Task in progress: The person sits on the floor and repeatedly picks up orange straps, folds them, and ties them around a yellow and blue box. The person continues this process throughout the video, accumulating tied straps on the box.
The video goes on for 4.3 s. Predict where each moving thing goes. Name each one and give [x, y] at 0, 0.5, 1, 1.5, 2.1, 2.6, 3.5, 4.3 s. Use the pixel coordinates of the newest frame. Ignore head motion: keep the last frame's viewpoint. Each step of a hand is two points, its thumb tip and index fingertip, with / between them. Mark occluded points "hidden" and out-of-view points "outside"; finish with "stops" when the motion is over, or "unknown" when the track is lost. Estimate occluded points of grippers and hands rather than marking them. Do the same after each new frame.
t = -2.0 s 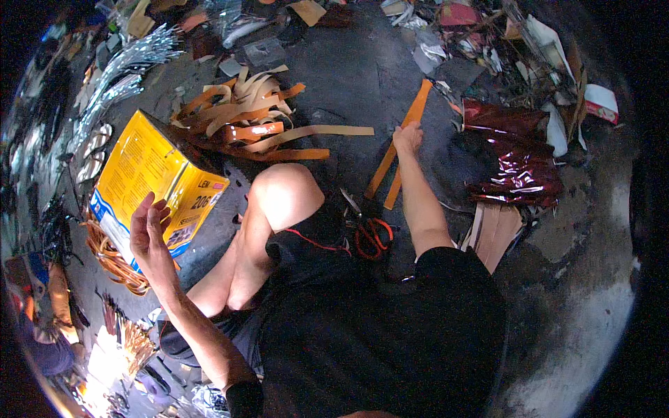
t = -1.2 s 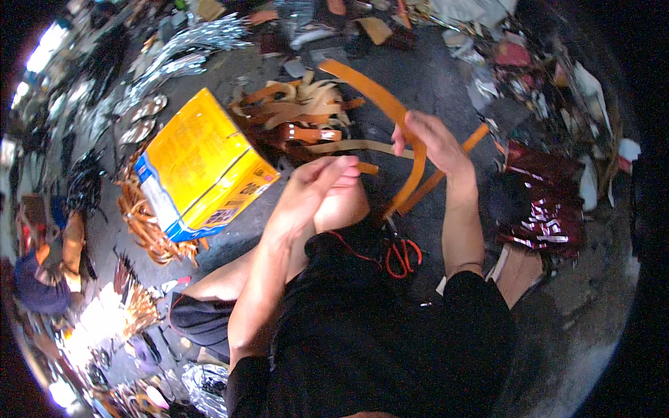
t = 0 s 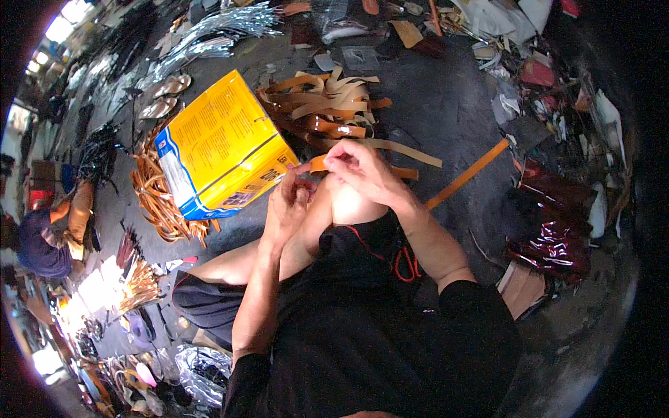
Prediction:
orange strap with tan backing: [340, 164] [354, 163] [357, 167] [326, 164] [194, 180] [337, 96] hidden hidden
orange strap with tan backing: [464, 178] [464, 178] [464, 178] [464, 178] [464, 178] [464, 178] [457, 170] [356, 128]
left hand: [302, 186]/[307, 167] [314, 165]/[314, 168] [305, 170]/[305, 171] [139, 237]/[149, 234] [130, 246]/[136, 238] outside [330, 182]/[338, 170] [313, 162]/[322, 165]
right hand: [328, 164]/[330, 165] [327, 157]/[330, 151] [323, 169]/[323, 149] [481, 141]/[479, 139] [505, 155]/[503, 152] [418, 18]/[402, 8] [456, 158]/[455, 159] [389, 85]/[383, 86]

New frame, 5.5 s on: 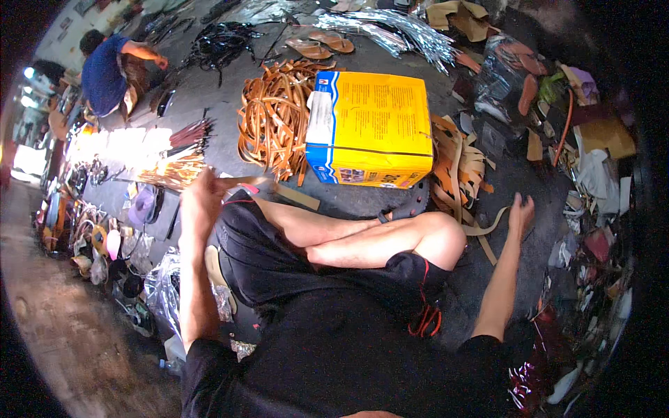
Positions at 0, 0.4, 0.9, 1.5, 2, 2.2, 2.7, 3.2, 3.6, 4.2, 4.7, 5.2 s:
orange strap with tan backing: [251, 184] [359, 134] [373, 118] [392, 137] [395, 137] [396, 136] [398, 135] [400, 137] [393, 130] [327, 130] [320, 124] [316, 130]
curled orange and tan strap: [491, 226] [508, 209] stops
left hand: [216, 186]/[208, 184] [293, 106]/[295, 104] [309, 106]/[308, 110] [314, 113]/[315, 117] [313, 110]/[316, 117] [312, 113]/[317, 118] [308, 118]/[312, 120] [292, 133]/[293, 134] [296, 118]/[310, 121] [291, 134]/[293, 137] [306, 116]/[314, 123] [290, 131]/[291, 135]
right hand: [516, 203]/[525, 205] [397, 175]/[396, 172] [428, 117]/[432, 111] [329, 112]/[329, 108] [323, 119]/[325, 111] [323, 118]/[326, 111] [327, 119]/[324, 110] [329, 121]/[325, 112] [324, 119]/[323, 112] [328, 120]/[326, 112] stops

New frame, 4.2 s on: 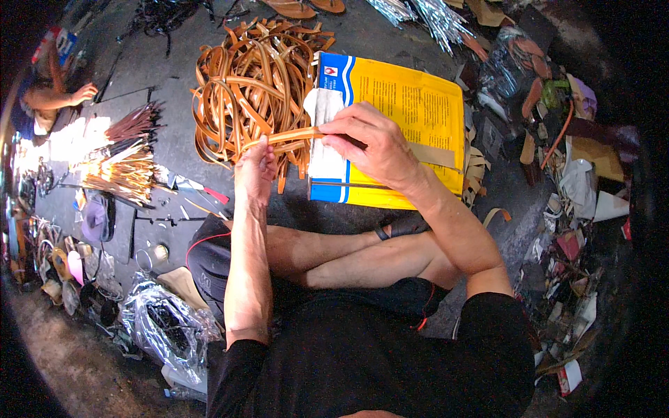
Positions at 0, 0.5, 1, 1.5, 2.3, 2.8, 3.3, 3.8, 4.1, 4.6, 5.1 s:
orange strap with tan backing: [311, 133] [308, 132] [298, 134] [280, 135] [251, 115] hidden hidden hidden hidden hidden hidden
orange strap with tan backing: hidden hidden hidden hidden hidden [459, 189] [505, 259] [419, 183] [387, 149] [414, 163] [414, 159]
left hand: [263, 139]/[265, 142] [294, 128]/[304, 136] [264, 138]/[265, 143] [244, 137]/[246, 143] [187, 74]/[199, 72] [240, 151]/[246, 138] [493, 270]/[501, 227] [332, 179]/[322, 183] [305, 134]/[303, 134] [307, 131]/[306, 134] [305, 128]/[307, 138]
right hand: [332, 142]/[330, 131] [327, 143]/[329, 134] [333, 144]/[334, 134] [331, 140]/[335, 133] [360, 163]/[357, 138] [471, 179]/[472, 180] [518, 241]/[511, 233] [494, 197]/[492, 194] [446, 144]/[449, 136] [336, 136]/[333, 126] [328, 143]/[330, 132]

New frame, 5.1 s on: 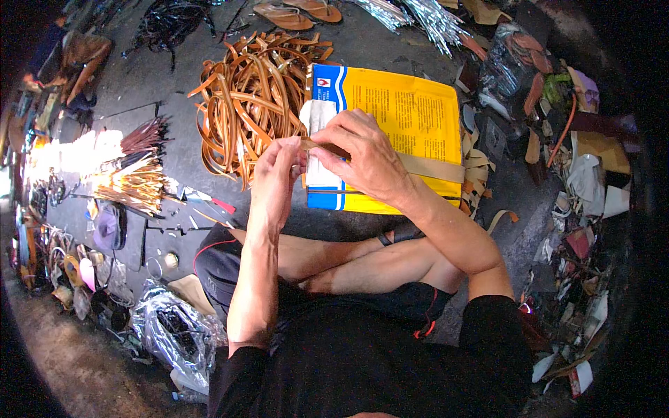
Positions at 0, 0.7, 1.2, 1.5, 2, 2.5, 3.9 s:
orange strap with tan backing: [408, 165] [409, 162] [406, 157] [405, 158] [313, 141] [310, 144] [269, 148]
left hand: [301, 140]/[304, 149] [286, 142]/[291, 144] [253, 141]/[266, 143] [294, 140]/[300, 146] [255, 144]/[259, 149] [289, 140]/[294, 145] [247, 150]/[248, 154]

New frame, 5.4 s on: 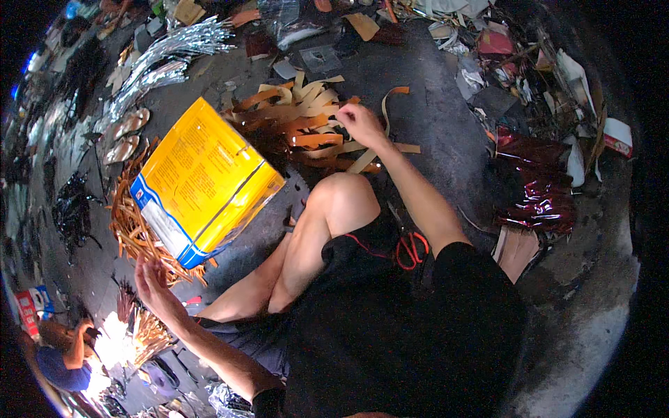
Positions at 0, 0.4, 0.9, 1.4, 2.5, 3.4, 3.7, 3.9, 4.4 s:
orange strap with tan backing: hidden [291, 103] [311, 106] [326, 85] [206, 176] [200, 185] [202, 184] [206, 180] [197, 186]
left hand: [142, 266]/[139, 254] [156, 257]/[155, 244] [261, 99]/[253, 75] [321, 122]/[309, 101] [158, 235]/[160, 235] [159, 234]/[165, 233] [159, 234]/[166, 233] [161, 238]/[166, 235] [149, 256]/[158, 246]
right hand: [335, 115]/[337, 115] [289, 119]/[288, 113] [281, 90]/[286, 82] [317, 68]/[321, 62] [164, 220]/[158, 217] [166, 233]/[162, 225] stops

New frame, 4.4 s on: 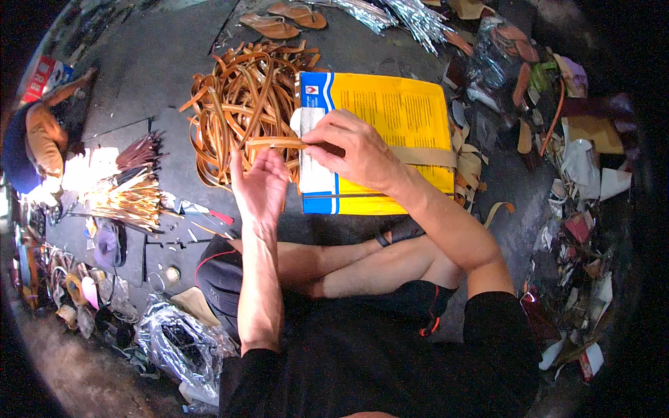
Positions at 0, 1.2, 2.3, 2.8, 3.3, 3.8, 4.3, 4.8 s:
orange strap with tan backing: [397, 156] [355, 151] [302, 150] [293, 149] [289, 147] [273, 149] [264, 147] [255, 147]
left hand: [245, 149]/[264, 148] [283, 145]/[290, 150] [286, 146]/[292, 152] [264, 153]/[265, 155] [287, 145]/[294, 152] [274, 145]/[278, 151] [264, 146]/[268, 153] [233, 146]/[247, 149]

